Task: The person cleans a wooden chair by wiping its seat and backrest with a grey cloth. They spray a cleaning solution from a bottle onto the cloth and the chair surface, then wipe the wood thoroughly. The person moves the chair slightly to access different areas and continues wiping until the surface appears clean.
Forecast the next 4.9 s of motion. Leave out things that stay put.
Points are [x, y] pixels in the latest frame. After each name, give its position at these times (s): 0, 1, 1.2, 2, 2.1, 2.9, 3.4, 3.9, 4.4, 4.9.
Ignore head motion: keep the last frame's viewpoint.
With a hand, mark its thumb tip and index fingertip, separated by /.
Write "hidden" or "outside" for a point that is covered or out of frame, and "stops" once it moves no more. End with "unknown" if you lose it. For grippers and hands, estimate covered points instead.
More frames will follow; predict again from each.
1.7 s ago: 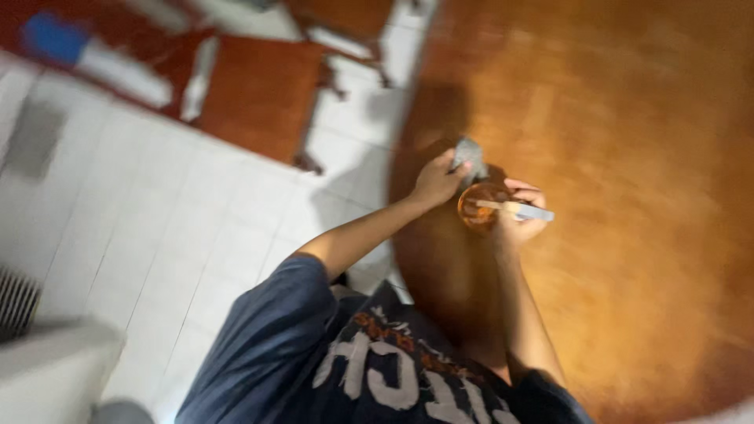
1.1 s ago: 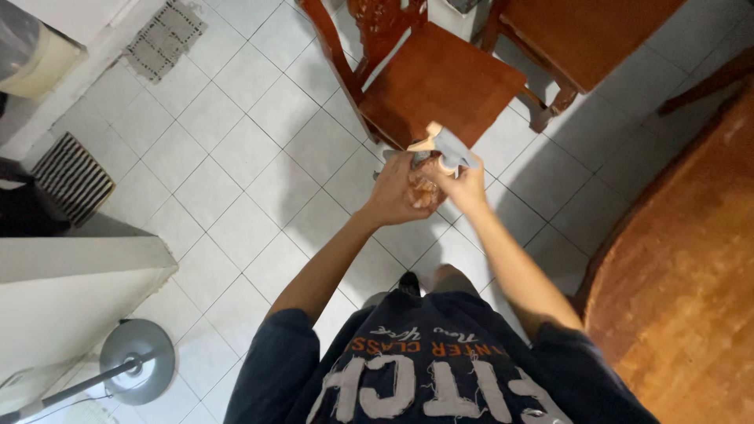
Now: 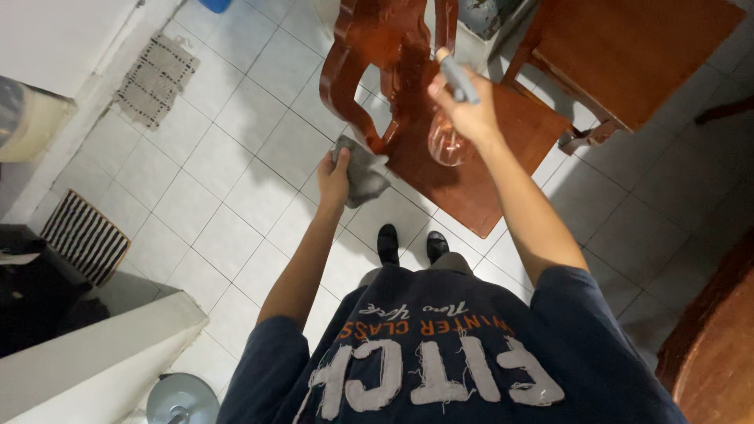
orange spray bottle: [450, 127] [435, 212] [446, 222] [470, 265] [474, 262] [469, 254] [520, 242] [726, 328] outside outside
grey cloth: [362, 177] [381, 152] [384, 150] [394, 180] [395, 182] [402, 190] [497, 192] [708, 283] [677, 251] [485, 98]
left hand: [343, 147]/[347, 154] [376, 139]/[376, 142] [378, 140]/[379, 142] [392, 170]/[390, 175] [391, 172]/[388, 178] [400, 180]/[397, 184] [498, 187]/[494, 188] [720, 262]/[704, 261] [733, 243]/[722, 246] [412, 55]/[404, 38]
right hand: [432, 87]/[438, 81] [419, 177]/[427, 180] [442, 185]/[450, 185] [475, 230]/[483, 235] [483, 228]/[489, 234] [469, 219]/[478, 217] [542, 212]/[550, 206] outside [675, 252]/[671, 236] [536, 67]/[495, 44]

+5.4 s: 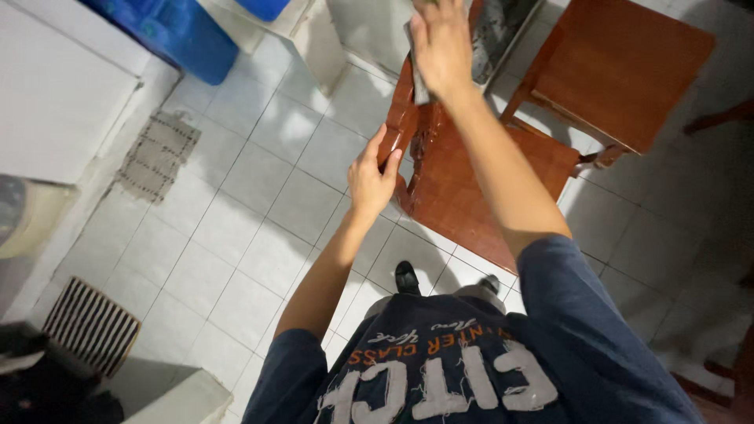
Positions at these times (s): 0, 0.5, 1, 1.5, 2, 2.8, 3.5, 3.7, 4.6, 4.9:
grey cloth: [419, 65] [419, 52] outside [440, 15] [400, 108] [457, 303] outside [544, 388] [538, 290] [536, 388]
carved wooden chair: [442, 147] [444, 148] [424, 114] [424, 114] [454, 102] [508, 225] [530, 332] [534, 316] [548, 300] [556, 320]
left hand: [398, 150]/[383, 126] [401, 154]/[386, 127] [382, 125]/[382, 119] [412, 16]/[424, 4] [448, 39]/outside [493, 165]/[510, 150] [503, 259]/[542, 256] [530, 236]/[568, 250] [615, 283]/[615, 303] [582, 315]/[589, 339]
right hand: [414, 22]/[419, 0] [410, 34]/[418, 4] [420, 15]/outside [406, 66]/[428, 23] [388, 112]/[411, 116] [453, 284]/[464, 311] outside [542, 347]/[583, 347] [528, 288]/[564, 288] [540, 332]/[571, 347]

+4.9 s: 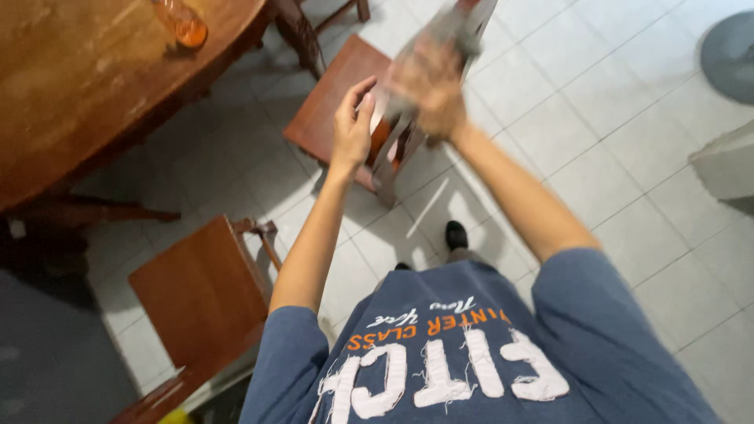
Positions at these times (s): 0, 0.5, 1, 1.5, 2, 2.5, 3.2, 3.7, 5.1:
grey cloth: [438, 53] [464, 3] outside [470, 4] outside [455, 75] [458, 54] [444, 102] [431, 125]
carved wooden chair: [375, 118] [375, 118] [387, 94] [399, 82] [418, 69] [406, 83] [424, 54] [433, 82] [379, 122]
left hand: [370, 97]/[373, 78] [454, 51]/[439, 1] [456, 54]/[440, 10] [448, 63]/[440, 20] [447, 56]/[442, 17] [443, 55]/[436, 20] [445, 49]/[441, 10] [445, 50]/[440, 17] [400, 163]/[390, 155]
right hand: [409, 96]/[394, 75] [480, 39]/[457, 17] [485, 33]/[482, 5] outside outside [467, 45]/[459, 58] [438, 75]/[427, 61] [436, 104]/[437, 95] [403, 132]/[424, 116]

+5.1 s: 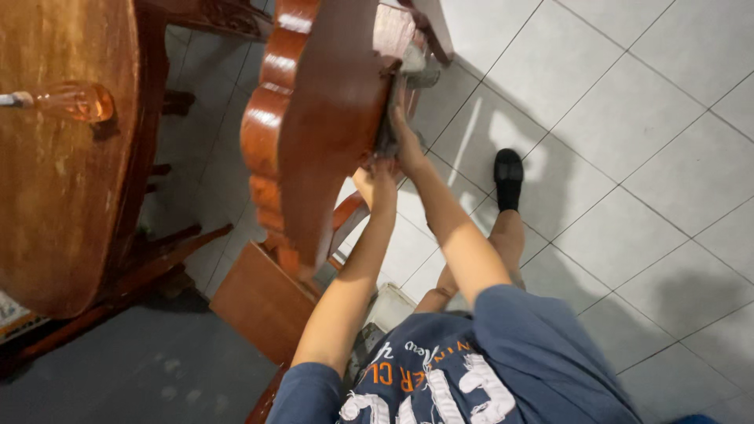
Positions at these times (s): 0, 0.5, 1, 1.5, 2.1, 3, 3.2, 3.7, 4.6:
grey cloth: [406, 92] [413, 90] [403, 116] [422, 44] [393, 66] [240, 234] [162, 257] [191, 166] [369, 80]
carved wooden chair: [342, 106] [333, 114] [340, 113] [344, 103] [325, 142] [325, 142] [325, 142] [325, 142] [326, 118]
left hand: [384, 156]/[369, 148] [378, 145]/[378, 153] [379, 147]/[385, 170] [382, 151]/[377, 154] [397, 254]/[364, 223] [257, 260]/[268, 215] [145, 270]/[169, 229] [162, 146]/[184, 131] [367, 149]/[391, 99]
right hand: [370, 122]/[393, 82] [399, 101]/[405, 85] [413, 80]/[394, 91] [417, 66]/[416, 50] [376, 127]/[385, 92] [255, 279]/[246, 246] [164, 243]/[127, 245] [193, 173]/[187, 134] [258, 177]/[238, 152]

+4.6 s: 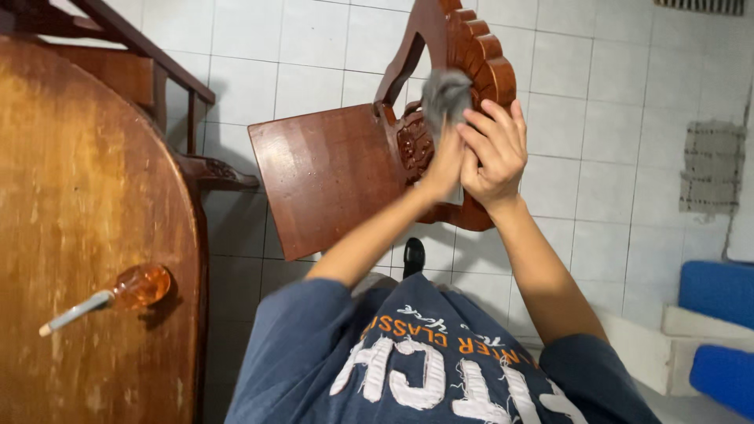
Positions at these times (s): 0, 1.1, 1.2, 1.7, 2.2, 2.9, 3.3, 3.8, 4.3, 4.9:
grey cloth: [447, 100] [464, 130] [466, 140] [435, 31] [400, 48] [401, 135] [392, 136] [406, 144] [443, 200] [413, 195]
left hand: [468, 136]/[461, 105] [484, 183]/[482, 169] [485, 172]/[485, 153] [461, 48]/[466, 48] [407, 38]/[427, 51] [424, 144]/[427, 152] [413, 143]/[416, 147] [424, 165]/[421, 154] [429, 198]/[429, 209] [414, 211]/[414, 208]
right hand: [476, 138]/[464, 126] [509, 160]/[494, 118] [510, 160]/[494, 117] [505, 158]/[492, 119] [476, 151]/[474, 126] [462, 142]/[461, 131] [418, 223]/[409, 211] [419, 245]/[420, 239] [462, 258]/[459, 256] [430, 260]/[425, 257]

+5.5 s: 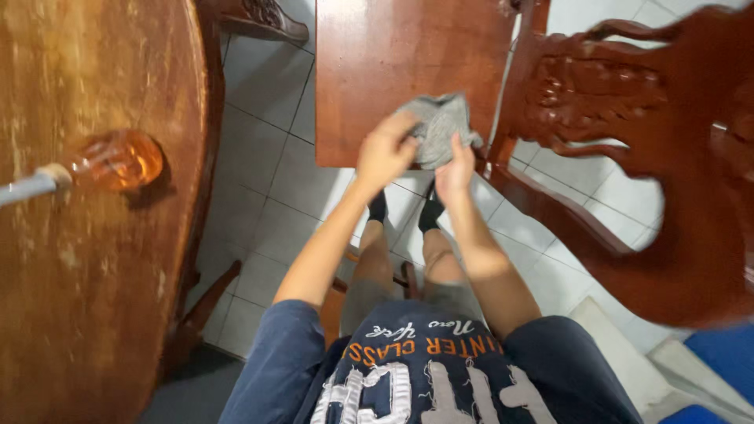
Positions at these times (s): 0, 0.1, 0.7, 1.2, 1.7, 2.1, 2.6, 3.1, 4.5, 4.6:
grey cloth: [438, 127] [435, 115] [462, 91] outside outside [366, 34] [343, 58] [464, 62] [477, 93] [475, 88]
left hand: [411, 142]/[415, 120] [369, 122]/[363, 105] [353, 169]/[333, 109] [354, 167]/[334, 109] [356, 170]/[338, 112] [356, 167]/[339, 109] [356, 170]/[340, 111] [356, 166]/[340, 106] [366, 165]/[331, 129] [365, 167]/[331, 132]
right hand: [455, 136]/[450, 126] [453, 128]/[449, 120] [446, 107]/[470, 85] outside [373, 14]/outside [361, 63]/[359, 32] [333, 86]/[329, 50] [442, 75]/[452, 53] [458, 104]/[488, 83] [454, 103]/[484, 83]

